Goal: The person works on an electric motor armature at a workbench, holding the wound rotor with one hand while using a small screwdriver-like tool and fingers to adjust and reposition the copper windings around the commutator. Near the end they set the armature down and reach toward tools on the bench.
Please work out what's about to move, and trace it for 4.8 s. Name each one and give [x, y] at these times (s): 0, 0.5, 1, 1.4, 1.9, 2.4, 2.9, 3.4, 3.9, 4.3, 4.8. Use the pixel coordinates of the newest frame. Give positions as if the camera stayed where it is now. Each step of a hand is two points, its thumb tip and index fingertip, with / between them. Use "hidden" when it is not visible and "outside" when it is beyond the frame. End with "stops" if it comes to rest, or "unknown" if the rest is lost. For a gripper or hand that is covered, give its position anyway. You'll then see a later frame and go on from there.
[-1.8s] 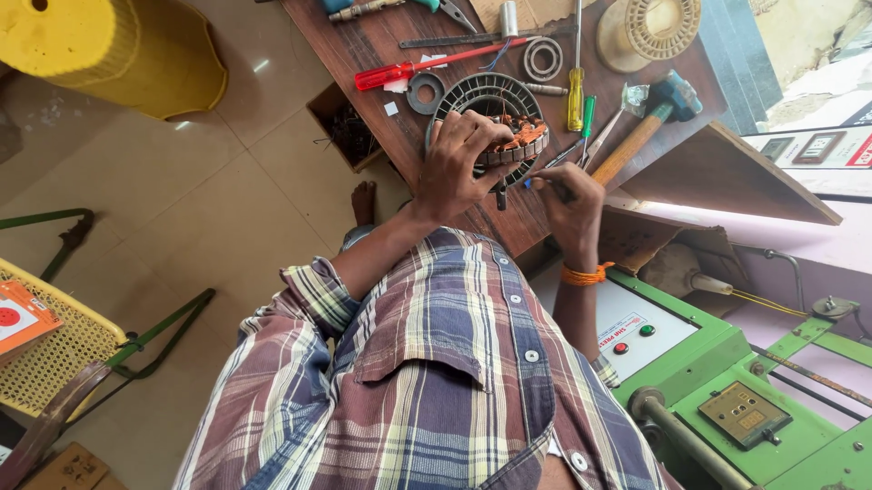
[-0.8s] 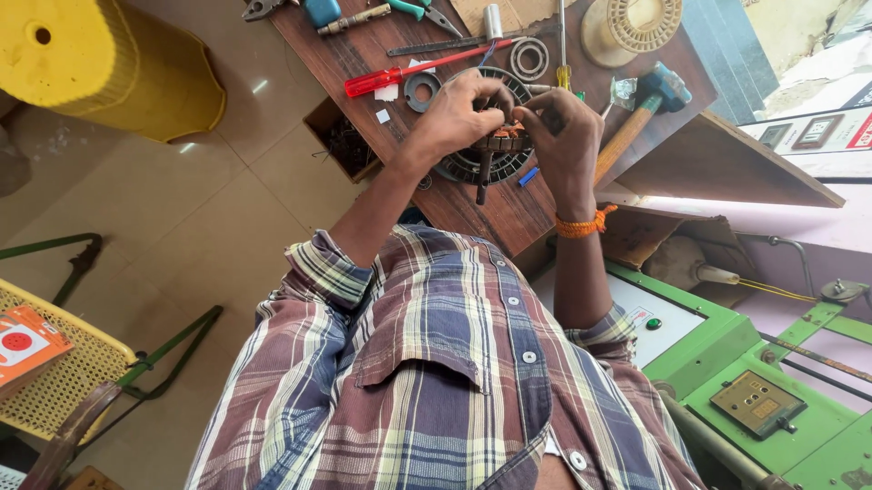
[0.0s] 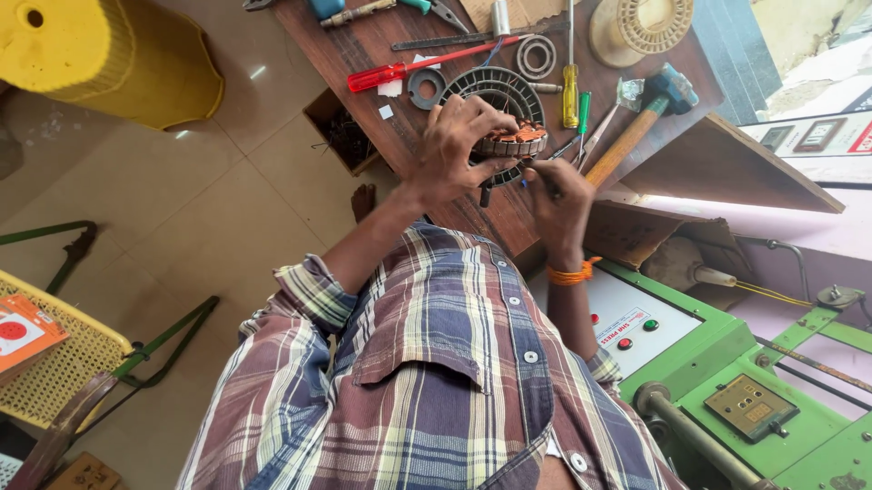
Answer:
left hand: [514, 166]/[514, 125] [517, 150]/[506, 116] [489, 130]/[498, 130] [488, 144]/[490, 129] [511, 166]/[489, 134] [514, 120]/[495, 116] [486, 129]/[493, 130] [485, 157]/[486, 133] [505, 161]/[488, 134] [508, 137]/[491, 115] [482, 133]/[487, 135]
right hand: [526, 168]/[528, 166] [522, 111]/[529, 105] [503, 147]/[514, 140] [487, 179]/[490, 175] [542, 167]/[551, 168] [518, 109]/[530, 101] [498, 159]/[507, 156] [486, 177]/[490, 174] [536, 160]/[535, 153] [515, 111]/[524, 104] [494, 155]/[506, 151]

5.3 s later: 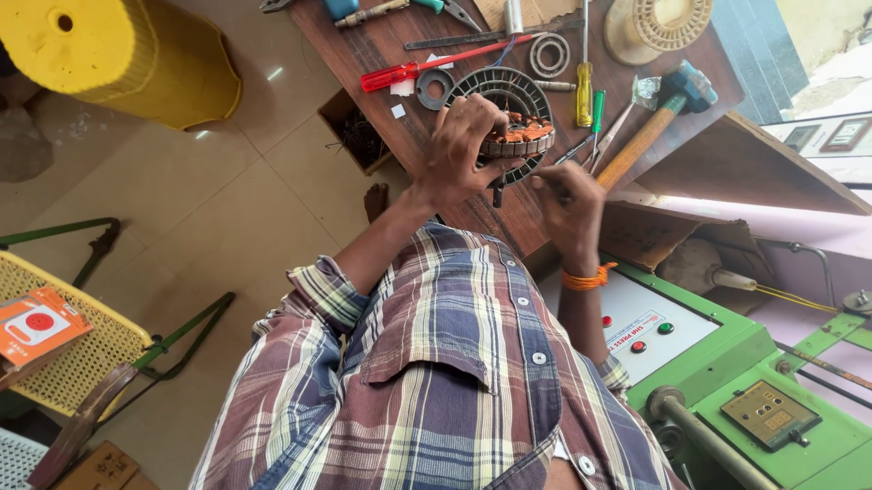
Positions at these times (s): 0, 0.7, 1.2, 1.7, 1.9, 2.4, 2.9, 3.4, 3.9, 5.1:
left hand: [523, 160]/[503, 127] [521, 120]/[497, 114] [489, 126]/[494, 130] [520, 165]/[514, 128] [523, 159]/[513, 131] [522, 143]/[504, 114] [489, 133]/[499, 131] [529, 162]/[506, 126] [518, 149]/[499, 121] [495, 132]/[507, 136]
right hand: [533, 176]/[537, 174] [525, 101]/[535, 97] [503, 152]/[516, 150] [520, 184]/[521, 181] [549, 173]/[550, 167] [529, 110]/[540, 103] [506, 157]/[517, 152] [540, 174]/[543, 174] [526, 104]/[532, 98] [524, 154]/[538, 146]

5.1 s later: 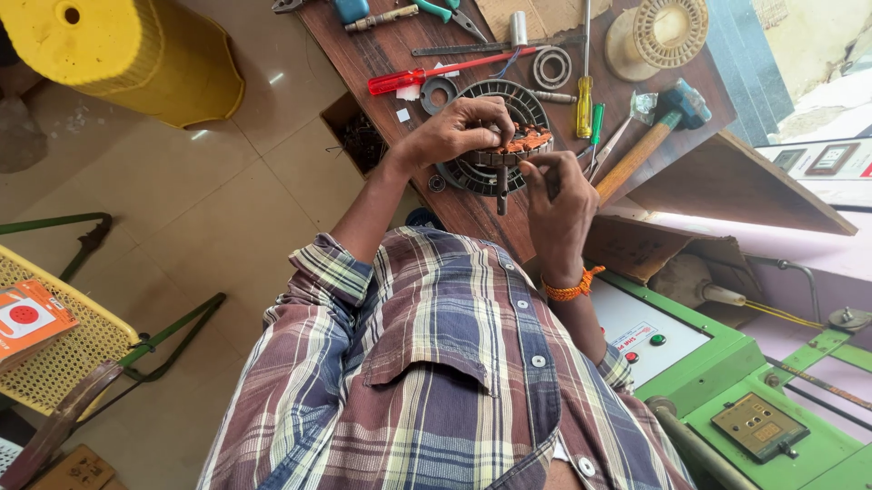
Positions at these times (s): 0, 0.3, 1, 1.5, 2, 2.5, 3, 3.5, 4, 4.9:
copper-wound motor armature with shaft: [508, 147] [511, 149] [515, 148] [511, 140] [508, 134] [516, 144] [540, 151] [561, 160] [554, 150] [521, 139]
left hand: [495, 141]/[506, 145] [504, 178]/[507, 143] [523, 171]/[516, 133] [519, 156]/[529, 127] [525, 120]/[521, 103] [501, 132]/[508, 137] [548, 166]/[568, 134] [575, 157]/[579, 121] [566, 164]/[562, 134] [550, 123]/[542, 103]
right hand: [522, 164]/[537, 156] [531, 165]/[540, 166] [515, 176]/[523, 179] [558, 138]/[559, 134] [531, 101]/[548, 102] [511, 170]/[518, 172] [545, 179]/[537, 170] [597, 185]/[598, 179] [594, 142]/[600, 138] [544, 95]/[559, 94]

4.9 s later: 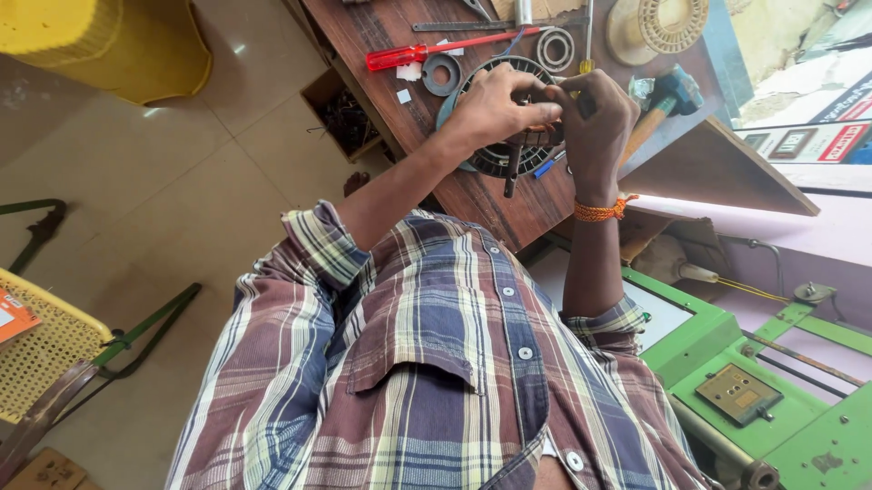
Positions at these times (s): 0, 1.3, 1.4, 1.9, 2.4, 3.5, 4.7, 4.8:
left hand: [553, 115]/[544, 95] [526, 146]/[522, 113] [525, 144]/[520, 113] [550, 124]/[533, 89] [517, 131]/[528, 125] [526, 151]/[526, 122] [532, 160]/[532, 126] [528, 161]/[527, 130]
right hand: [550, 88]/[565, 87] [568, 154]/[570, 147] [564, 130]/[568, 123] [541, 92]/[554, 86] [524, 150]/[535, 151] [540, 104]/[546, 99] [537, 178]/[543, 178] [558, 168]/[564, 167]

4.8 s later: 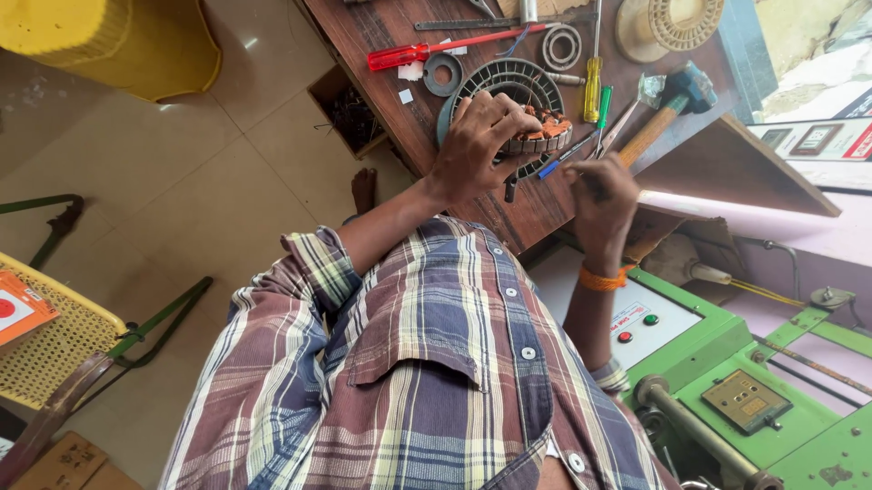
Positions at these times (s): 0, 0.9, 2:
left hand: [536, 159]/[536, 127] [540, 118]/[540, 109] [528, 155]/[524, 116]
right hand: [566, 166]/[573, 165] [542, 103]/[558, 105] [522, 158]/[523, 159]

